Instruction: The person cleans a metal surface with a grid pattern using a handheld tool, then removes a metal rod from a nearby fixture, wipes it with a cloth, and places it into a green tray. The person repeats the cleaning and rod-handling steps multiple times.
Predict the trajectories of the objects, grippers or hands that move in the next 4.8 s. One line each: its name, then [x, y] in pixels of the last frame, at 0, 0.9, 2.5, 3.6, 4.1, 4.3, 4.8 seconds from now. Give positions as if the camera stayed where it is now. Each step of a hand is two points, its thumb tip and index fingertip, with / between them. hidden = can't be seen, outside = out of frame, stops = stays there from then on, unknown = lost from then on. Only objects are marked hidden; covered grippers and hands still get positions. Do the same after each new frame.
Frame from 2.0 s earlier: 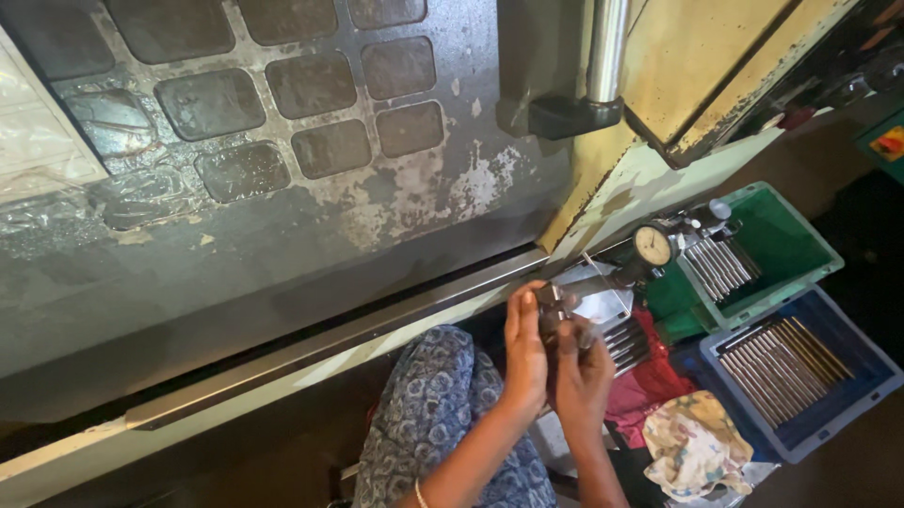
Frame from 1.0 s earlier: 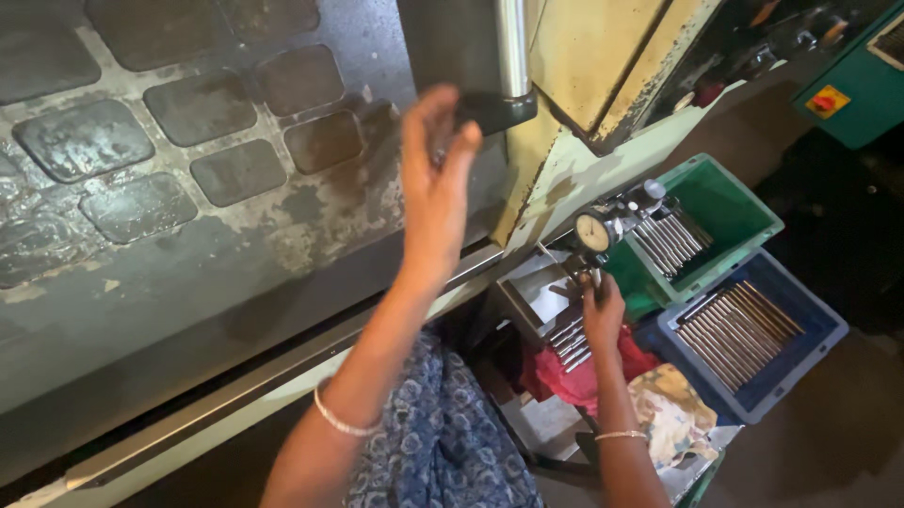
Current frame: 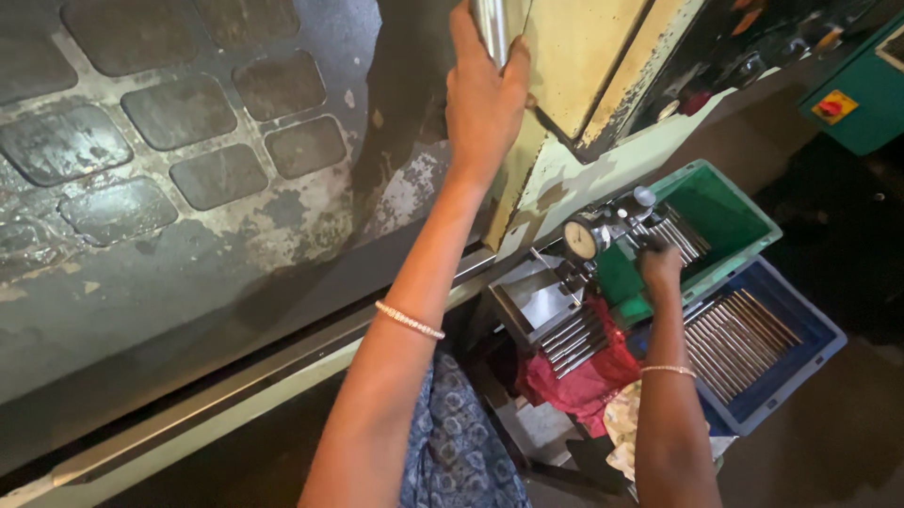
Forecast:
left hand: [518, 43]/outside [511, 40]/[471, 10] [519, 51]/[478, 34] [703, 367]/[683, 320] [710, 354]/[685, 302] [710, 353]/[682, 301] [709, 348]/[701, 301]
right hand: [649, 247]/[643, 230] [715, 312]/[721, 311] [679, 333]/[691, 313] [684, 338]/[676, 321] [676, 333]/[676, 312] [677, 340]/[681, 309] [682, 358]/[677, 332]

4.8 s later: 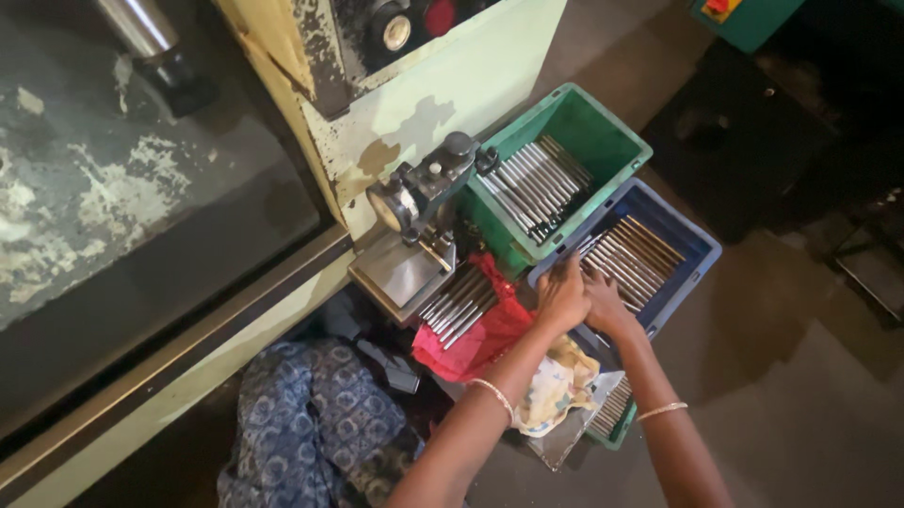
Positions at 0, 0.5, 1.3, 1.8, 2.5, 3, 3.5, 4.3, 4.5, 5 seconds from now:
bundle of steel rods: hidden hidden hidden [628, 272] [534, 349] [489, 378] [464, 432] [492, 425] [504, 414] [513, 371]
left hand: [586, 293]/[574, 246] [582, 295]/[571, 247] [572, 292]/[570, 243] [600, 286]/[576, 245] [446, 315]/[484, 303] [439, 345]/[465, 339] [429, 337]/[460, 339] [457, 330]/[486, 336] [455, 328]/[484, 339] [387, 409]/[437, 335]
right hand: [570, 305]/[565, 280] [567, 300]/[564, 271] [570, 293]/[568, 275] [631, 251]/[642, 249] [555, 317]/[588, 304] [493, 358]/[567, 352] [415, 410]/[487, 400] [437, 402]/[483, 395] [452, 400]/[498, 387] [560, 337]/[550, 343]

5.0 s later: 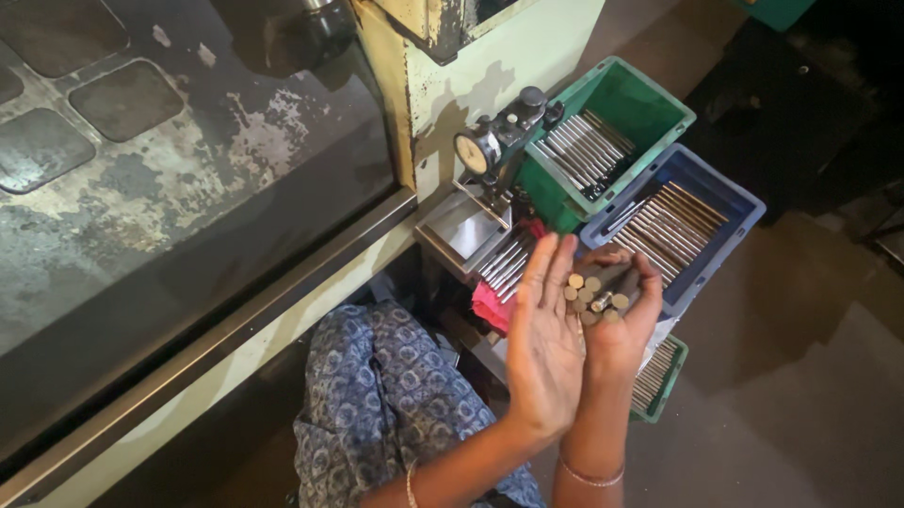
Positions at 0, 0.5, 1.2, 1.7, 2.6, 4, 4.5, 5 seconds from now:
bundle of steel rods: [596, 295] [604, 292] [611, 292] [595, 288] [520, 283] [518, 281] [497, 290] [467, 302]
stepped steel rod: hidden hidden hidden hidden hidden hidden [440, 276] [324, 212]
left hand: [520, 290]/[551, 238] [584, 315]/[588, 291] [576, 314]/[565, 294] [577, 234]/[582, 212] [510, 252]/[517, 257] [491, 297]/[497, 285] [361, 279]/[361, 239] [243, 266]/[227, 219]
right hand: [642, 260]/[632, 267] [649, 272]/[640, 272] [667, 277]/[644, 272] [634, 267]/[610, 267] [524, 301]/[510, 265] [533, 310]/[517, 282] [451, 286]/[438, 262] [314, 230]/[311, 214]

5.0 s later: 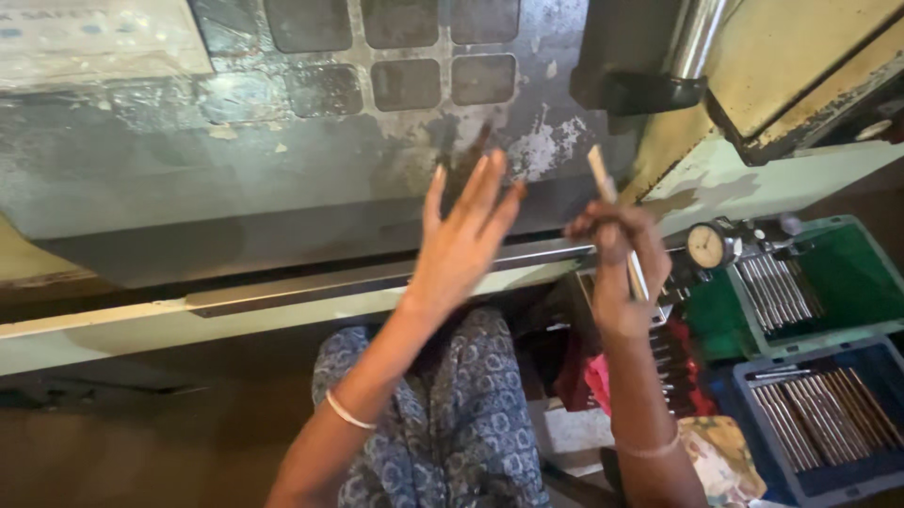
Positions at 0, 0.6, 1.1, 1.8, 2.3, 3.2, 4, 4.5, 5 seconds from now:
stepped steel rod: [619, 223] outside [518, 6] [518, 8] [522, 15] [524, 14] [519, 14] [524, 17] [611, 13]
left hand: [494, 225]/[517, 183] outside [404, 20]/outside outside outside outside outside outside outside
right hand: [607, 234]/[596, 217] outside outside outside [505, 3]/outside [511, 4]/outside [503, 5]/[501, 1] [508, 5]/[506, 3] [596, 4]/outside

